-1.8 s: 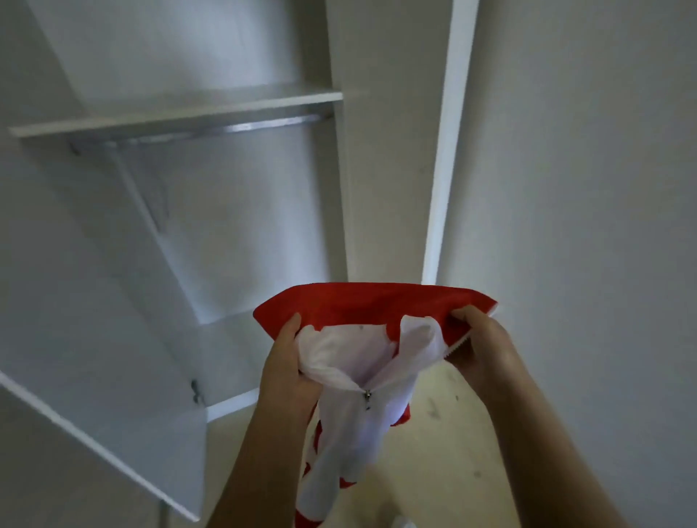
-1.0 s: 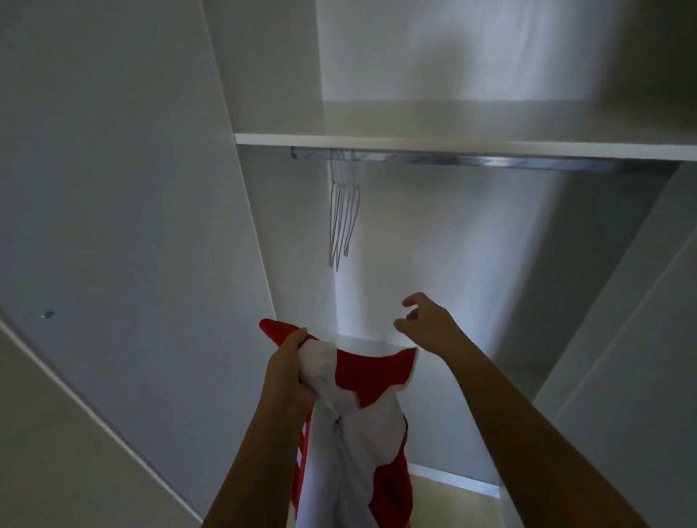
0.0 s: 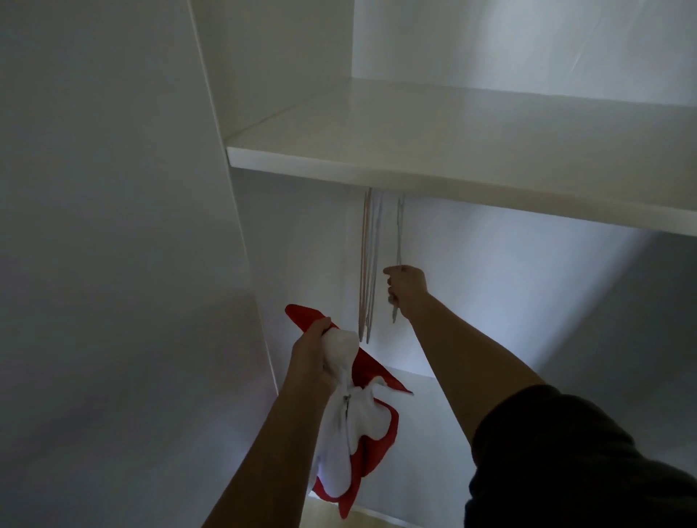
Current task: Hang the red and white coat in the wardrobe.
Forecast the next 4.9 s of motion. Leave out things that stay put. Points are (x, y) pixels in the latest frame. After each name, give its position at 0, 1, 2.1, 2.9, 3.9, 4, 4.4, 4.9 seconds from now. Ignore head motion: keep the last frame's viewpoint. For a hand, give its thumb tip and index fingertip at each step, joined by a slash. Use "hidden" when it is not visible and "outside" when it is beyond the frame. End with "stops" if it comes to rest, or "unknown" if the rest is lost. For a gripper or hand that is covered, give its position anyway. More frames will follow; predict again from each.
red and white coat: (351, 414) (412, 465) outside outside outside outside outside outside
white wire hanger: (399, 250) (491, 280) outside outside outside outside outside outside
left hand: (332, 323)/(335, 331) (406, 333)/(410, 340) (537, 478)/(516, 468) outside outside outside/(673, 522) outside outside
right hand: (390, 274)/(381, 276) (502, 279)/(487, 297) outside outside outside outside outside outside

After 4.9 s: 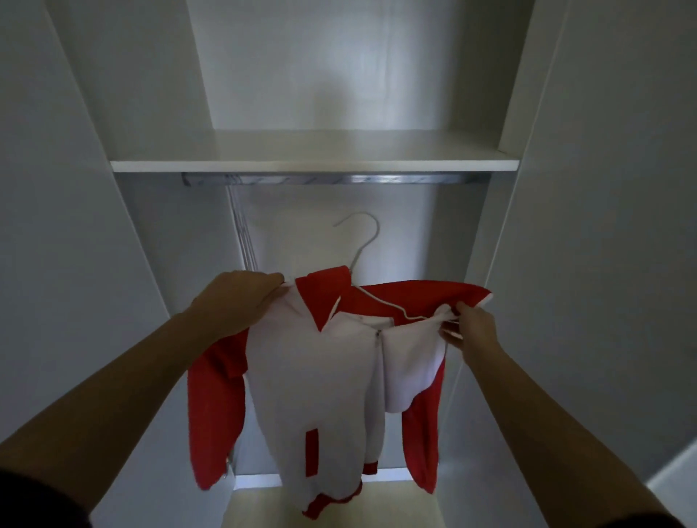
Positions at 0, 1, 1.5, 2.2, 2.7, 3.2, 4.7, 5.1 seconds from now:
red and white coat: (332, 381) (394, 353) (384, 301) (389, 265) (387, 276) (382, 279) (387, 279) (394, 276)
white wire hanger: (354, 292) (389, 252) (398, 231) (394, 204) (392, 214) stops
left hand: (282, 287)/(271, 293) (335, 276)/(333, 284) (355, 247)/(355, 248) (359, 214)/(360, 211) (351, 227)/(356, 222) (350, 228)/(357, 227) (379, 293)/(375, 296) (405, 237)/(403, 228)
right hand: (457, 306)/(449, 308) (427, 265)/(427, 276) (423, 246)/(418, 254) (415, 214)/(414, 221) (409, 253)/(407, 247) (396, 275)/(393, 275) (401, 241)/(394, 245) (434, 270)/(431, 268)

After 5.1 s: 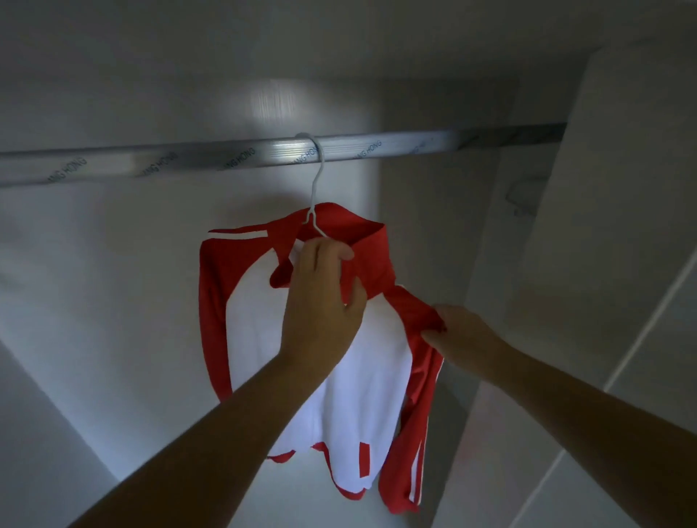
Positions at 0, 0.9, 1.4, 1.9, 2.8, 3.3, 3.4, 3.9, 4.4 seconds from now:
red and white coat: (348, 370) (399, 375) (395, 380) (354, 364) (337, 360) (333, 373) (344, 376) (348, 368) (349, 378)
white wire hanger: (313, 223) (333, 224) (328, 228) (320, 224) (320, 218) stops
left hand: (358, 276)/(349, 255) (350, 232)/(356, 239) (342, 242)/(335, 245) (342, 231)/(346, 241) (228, 239)/(236, 242) (235, 281)/(231, 271) (231, 291)/(217, 276) (188, 276)/(197, 281) (329, 306)/(318, 310)
right hand: (425, 330)/(416, 326) (423, 375)/(412, 348) (475, 329)/(473, 325) (402, 294)/(412, 308) (388, 277)/(369, 270) (392, 277)/(375, 276) (399, 275)/(379, 273) (407, 272)/(386, 270) (396, 302)/(389, 271)

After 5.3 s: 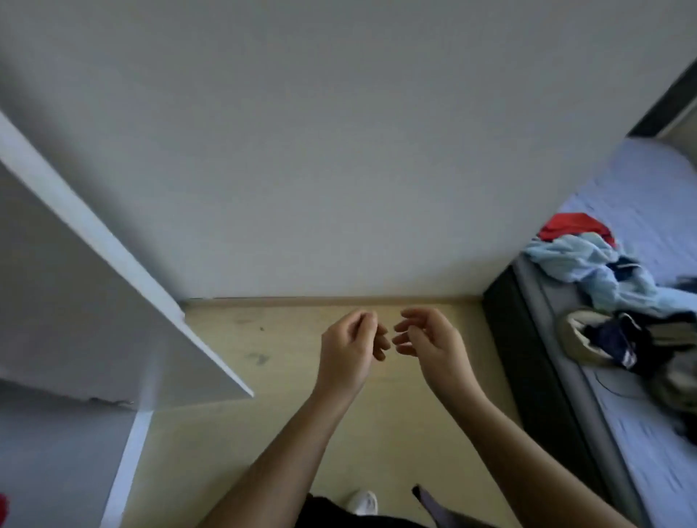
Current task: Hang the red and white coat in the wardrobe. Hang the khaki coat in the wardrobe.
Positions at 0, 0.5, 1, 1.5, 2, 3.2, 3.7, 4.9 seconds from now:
khaki coat: (677, 383) (677, 383) (677, 383) (677, 383) outside (659, 393) (672, 396) outside
left hand: (369, 317)/(382, 337) (579, 313)/(590, 324) outside outside (678, 311)/(685, 313) outside outside outside
right hand: (413, 330)/(401, 317) (624, 348)/(624, 331) outside outside outside outside outside outside

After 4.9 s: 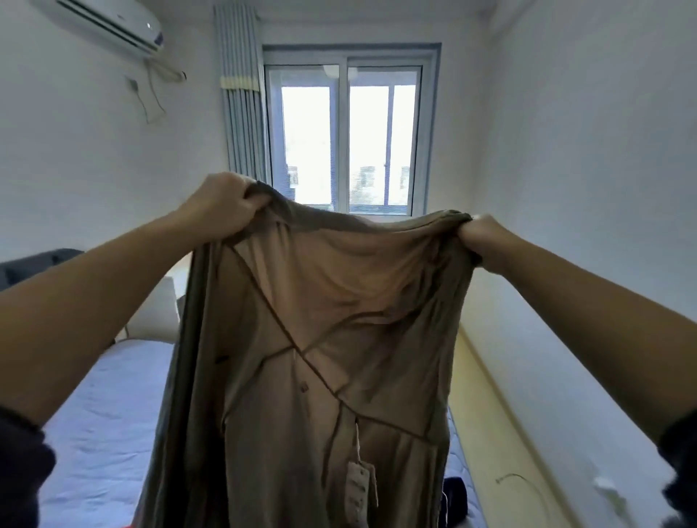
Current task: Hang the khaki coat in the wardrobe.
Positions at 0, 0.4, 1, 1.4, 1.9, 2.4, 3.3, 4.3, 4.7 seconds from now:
khaki coat: (321, 365) (344, 372) (349, 358) (326, 363) (311, 367) (325, 377) (330, 409) (309, 414) (320, 421)
left hand: (268, 193)/(263, 200) (377, 281)/(372, 274) (375, 219)/(376, 230) (343, 202)/(344, 213) (287, 204)/(288, 216) (280, 220)/(279, 230) (202, 253)/(210, 260) (172, 296)/(183, 302) (184, 272)/(191, 275)
right hand: (454, 230)/(445, 234) (370, 206)/(353, 214) (382, 338)/(371, 334) (363, 349)/(349, 339) (368, 349)/(359, 352) (404, 338)/(402, 341) (458, 286)/(458, 303) (466, 308)/(447, 301) (437, 380)/(456, 367)

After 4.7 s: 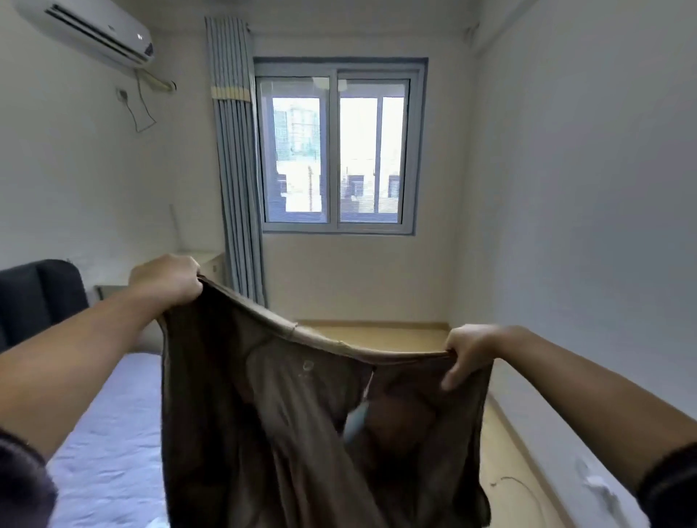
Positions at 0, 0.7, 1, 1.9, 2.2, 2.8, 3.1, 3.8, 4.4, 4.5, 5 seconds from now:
khaki coat: (321, 430) (356, 450) (371, 380) outside outside outside outside outside outside stops
left hand: (189, 282)/(196, 285) (282, 289)/(287, 294) (305, 203)/(312, 202) outside outside outside outside outside outside outside outside
right hand: (441, 385)/(459, 371) (452, 310)/(456, 307) (507, 196)/(512, 177) outside outside outside outside outside outside outside outside

